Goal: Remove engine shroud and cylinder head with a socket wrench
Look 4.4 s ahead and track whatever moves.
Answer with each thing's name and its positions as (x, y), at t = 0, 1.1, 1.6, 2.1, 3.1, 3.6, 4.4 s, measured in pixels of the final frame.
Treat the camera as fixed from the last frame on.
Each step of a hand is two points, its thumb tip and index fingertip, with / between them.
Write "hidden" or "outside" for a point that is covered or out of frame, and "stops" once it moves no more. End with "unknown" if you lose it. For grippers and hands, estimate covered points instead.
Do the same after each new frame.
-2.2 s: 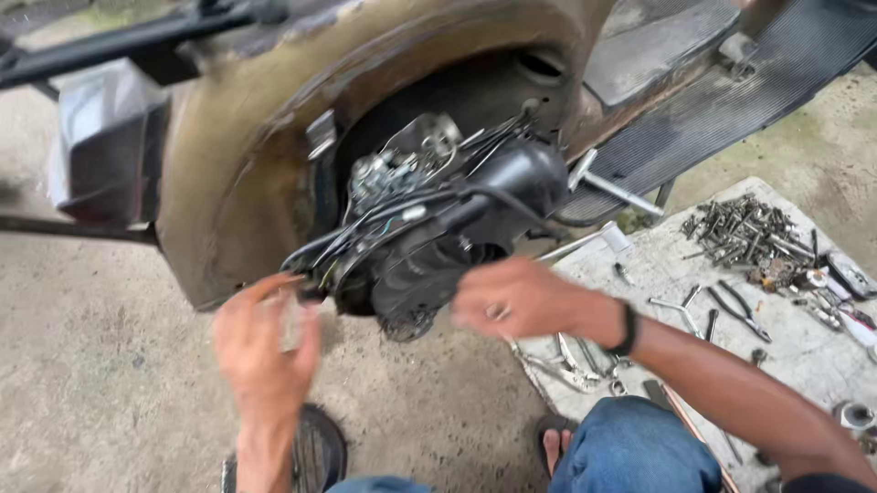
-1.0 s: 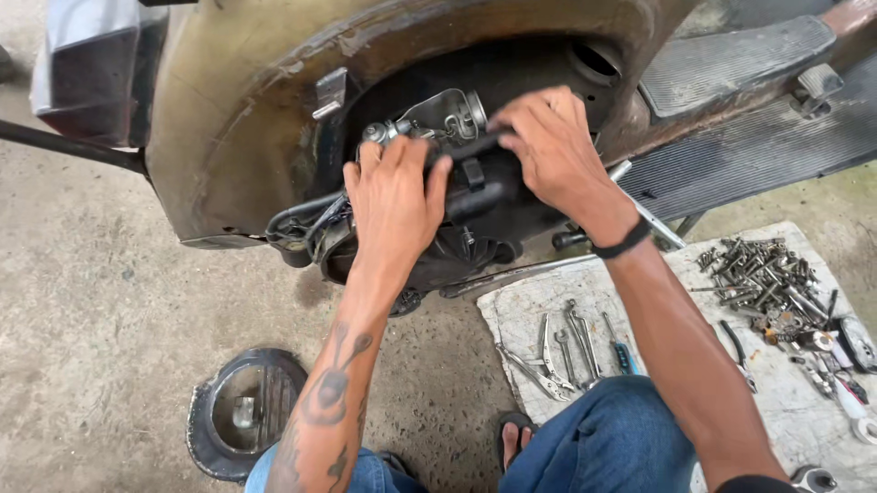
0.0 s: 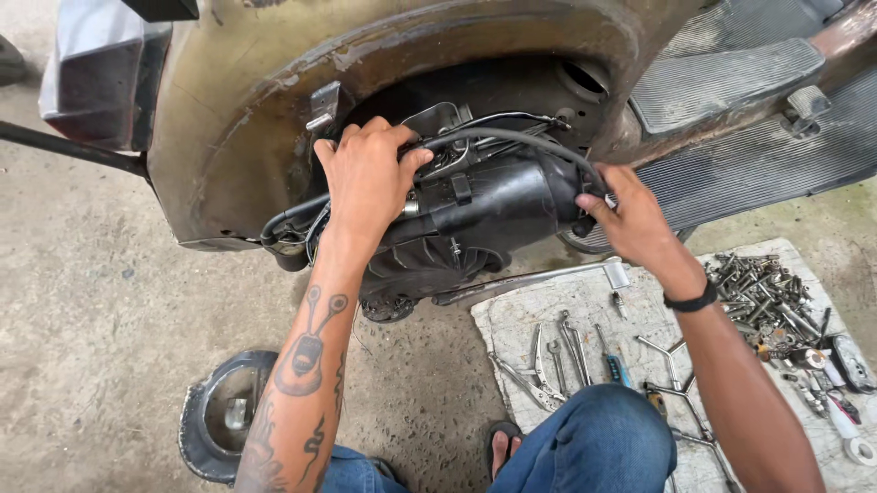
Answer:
black plastic engine shroud: (510, 201) (523, 202) (553, 192) (599, 194) outside (872, 487) (810, 472)
dark grey rubber hose: (449, 137) (453, 124) (450, 119) (453, 125) (438, 133) hidden hidden
right hand: (581, 199)/(594, 158) (574, 147)/(579, 160) (625, 158)/(632, 203) (677, 151)/(668, 174) outside (813, 480)/(828, 489) (670, 457)/(695, 444)

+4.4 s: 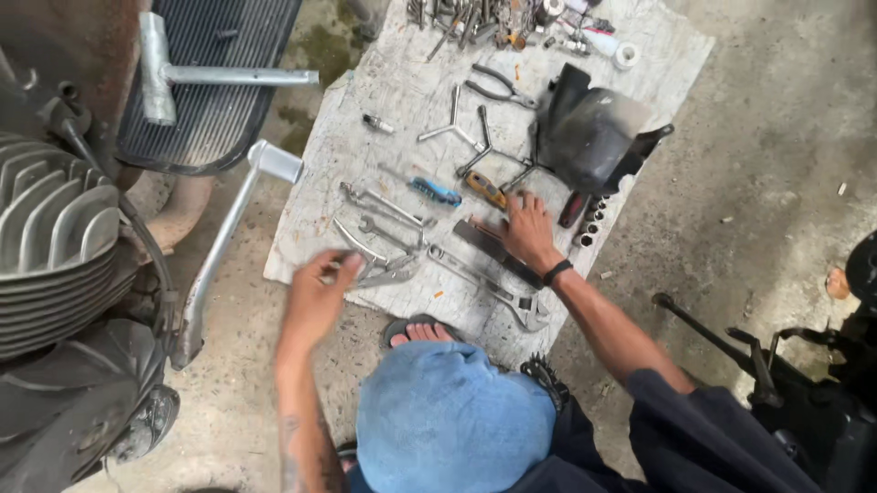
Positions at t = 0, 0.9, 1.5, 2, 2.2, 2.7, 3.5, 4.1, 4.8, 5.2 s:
black plastic engine shroud: (592, 134) (573, 68) (445, 52) (423, 80) (414, 111) (398, 134) (372, 133) (476, 117) (701, 24) (694, 43)
left hand: (355, 263)/(354, 259) (372, 288)/(378, 294) (372, 287)/(380, 286) (412, 228)/(416, 232) (415, 230)/(420, 234) (436, 237)/(440, 240) (350, 174)/(320, 151) (471, 193)/(455, 177) (427, 225)/(432, 228) (431, 229)/(438, 231)
right hand: (508, 220)/(515, 192) (612, 80)/(614, 100) (505, 29)/(493, 42) (429, 120)/(457, 95) (424, 167)/(451, 132) (564, 205)/(588, 202) (546, 186)/(574, 190) (498, 175)/(514, 152) (709, 46)/(722, 39) (718, 45)/(728, 50)

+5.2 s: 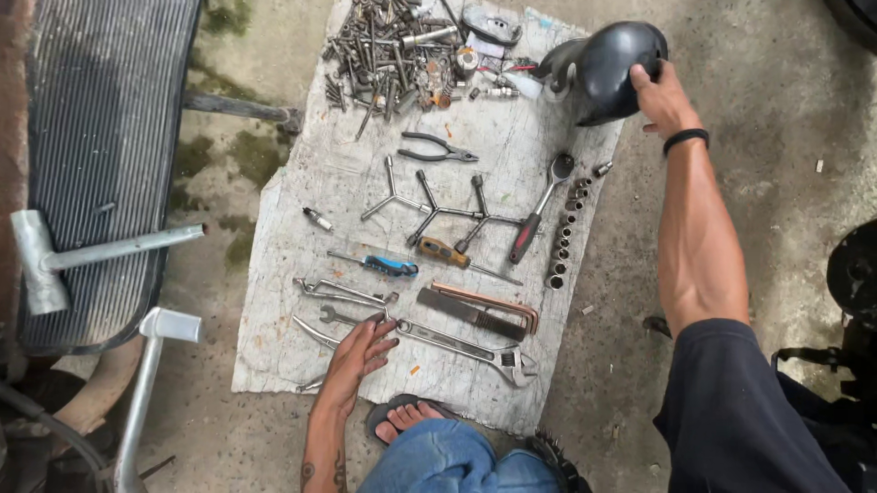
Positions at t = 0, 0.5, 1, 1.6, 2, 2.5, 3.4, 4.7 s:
black plastic engine shroud: (607, 73) (612, 97) stops
chrome socket: (567, 219) (567, 219) (580, 220) (424, 342) (439, 348) (589, 226) (594, 217) (594, 217)
chrome socket: (578, 193) (578, 193) (578, 193) (578, 193) (578, 193) (578, 193) (592, 194) (544, 270)
left hand: (370, 325)/(384, 319) (370, 328)/(382, 321) (366, 328)/(376, 317) (436, 334)/(431, 297) (441, 343)/(436, 306) (432, 327)/(435, 309) (482, 298)/(479, 285) (531, 272)/(536, 258)
right hand: (630, 71)/(645, 70) (637, 128)/(669, 124) (581, 221)/(584, 221) (447, 325)/(444, 297) (464, 319)/(461, 299) (584, 213)/(594, 218) (585, 191)/(589, 195) (552, 245)/(564, 269)

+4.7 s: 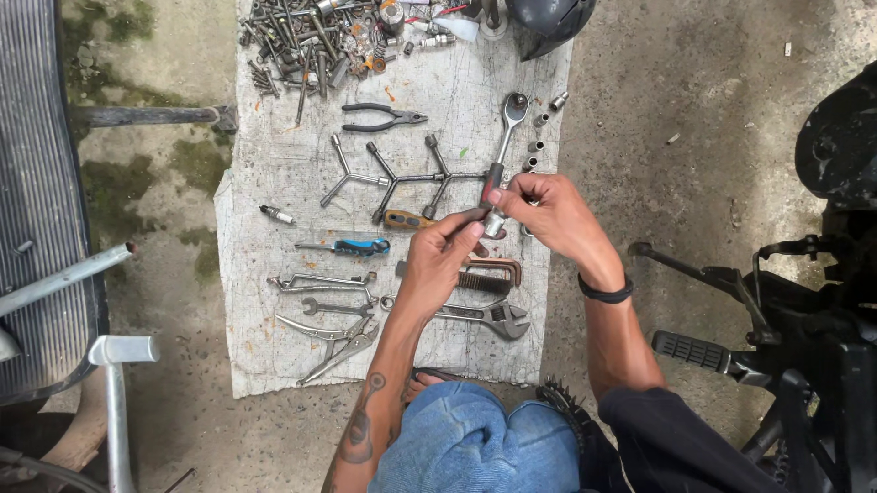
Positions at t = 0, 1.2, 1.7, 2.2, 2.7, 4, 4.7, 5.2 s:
ratchet wrench with red and black handle: (502, 148) (502, 148) (495, 163) (485, 199) (284, 440) (243, 480) outside outside
chrome socket: (495, 222) (231, 364) (334, 326) (315, 328) (205, 402) (158, 449) outside outside
left hand: (478, 226)/(484, 210) (221, 355)/(228, 342) (320, 322)/(328, 310) (296, 324)/(308, 308) (174, 408)/(201, 391) (119, 482)/(117, 466) outside outside
right hand: (492, 194)/(511, 217) (417, 287)/(417, 278) (498, 190)/(511, 182) (494, 218)/(479, 224) (274, 382)/(296, 404) (211, 387)/(234, 432) outside outside

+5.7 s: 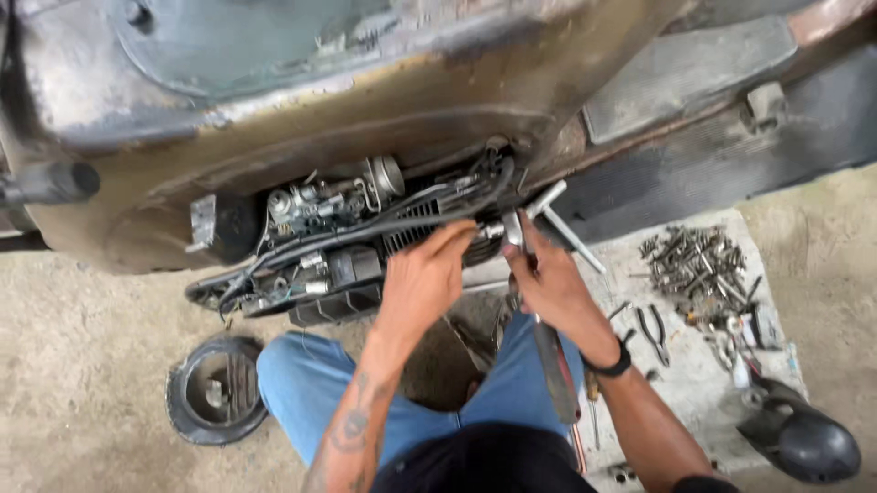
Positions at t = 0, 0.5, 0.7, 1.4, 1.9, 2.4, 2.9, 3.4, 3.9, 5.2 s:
ratchet wrench with red and black handle: (540, 318) (531, 292) (542, 302) (522, 317) (523, 301) (523, 297) (509, 316) (520, 291) (525, 303) (527, 295)
left hand: (453, 246)/(471, 231) (451, 222)/(476, 205) (451, 224)/(478, 208) (468, 235)/(480, 230) (491, 239)/(478, 233) (490, 239)/(480, 226) (487, 238)/(479, 223) (489, 240)/(480, 226) (487, 237)/(478, 223) (478, 235)/(480, 230)
right hand: (508, 241)/(516, 214) (491, 230)/(491, 227) (494, 250)/(492, 213) (490, 270)/(504, 230) (516, 254)/(520, 244) (505, 299)/(519, 280) (493, 326)/(491, 332) (506, 333)/(534, 327) (511, 334)/(529, 336) (508, 313)/(521, 315)

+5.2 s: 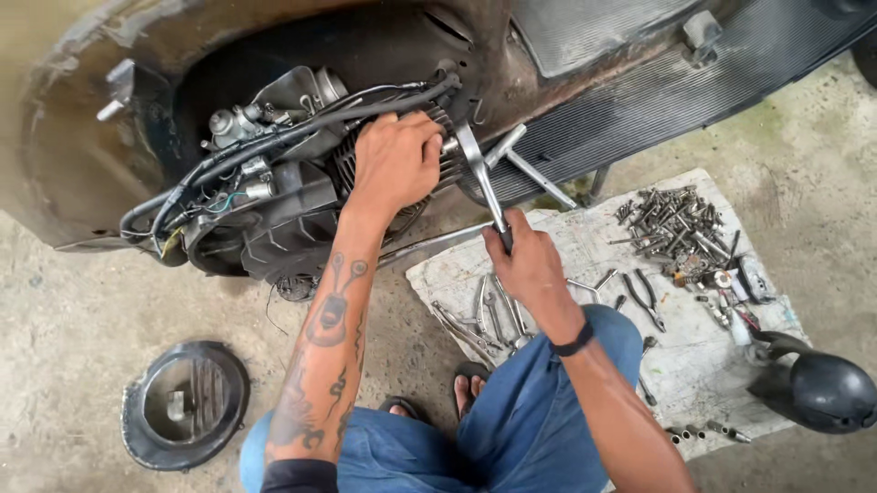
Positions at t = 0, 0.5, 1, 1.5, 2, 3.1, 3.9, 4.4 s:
left hand: (436, 139)/(439, 140) (436, 141)/(433, 152) (427, 142)/(441, 142) (423, 137)/(441, 127) (426, 140)/(428, 153) (423, 136)/(432, 149) (428, 139)/(418, 157) (422, 134)/(423, 155)
right hand: (478, 236)/(493, 242) (472, 235)/(490, 237) (480, 241)/(497, 246) (481, 227)/(494, 226) (478, 232)/(496, 200) (466, 255)/(492, 230) (477, 232)/(497, 211) (480, 243)/(491, 234)

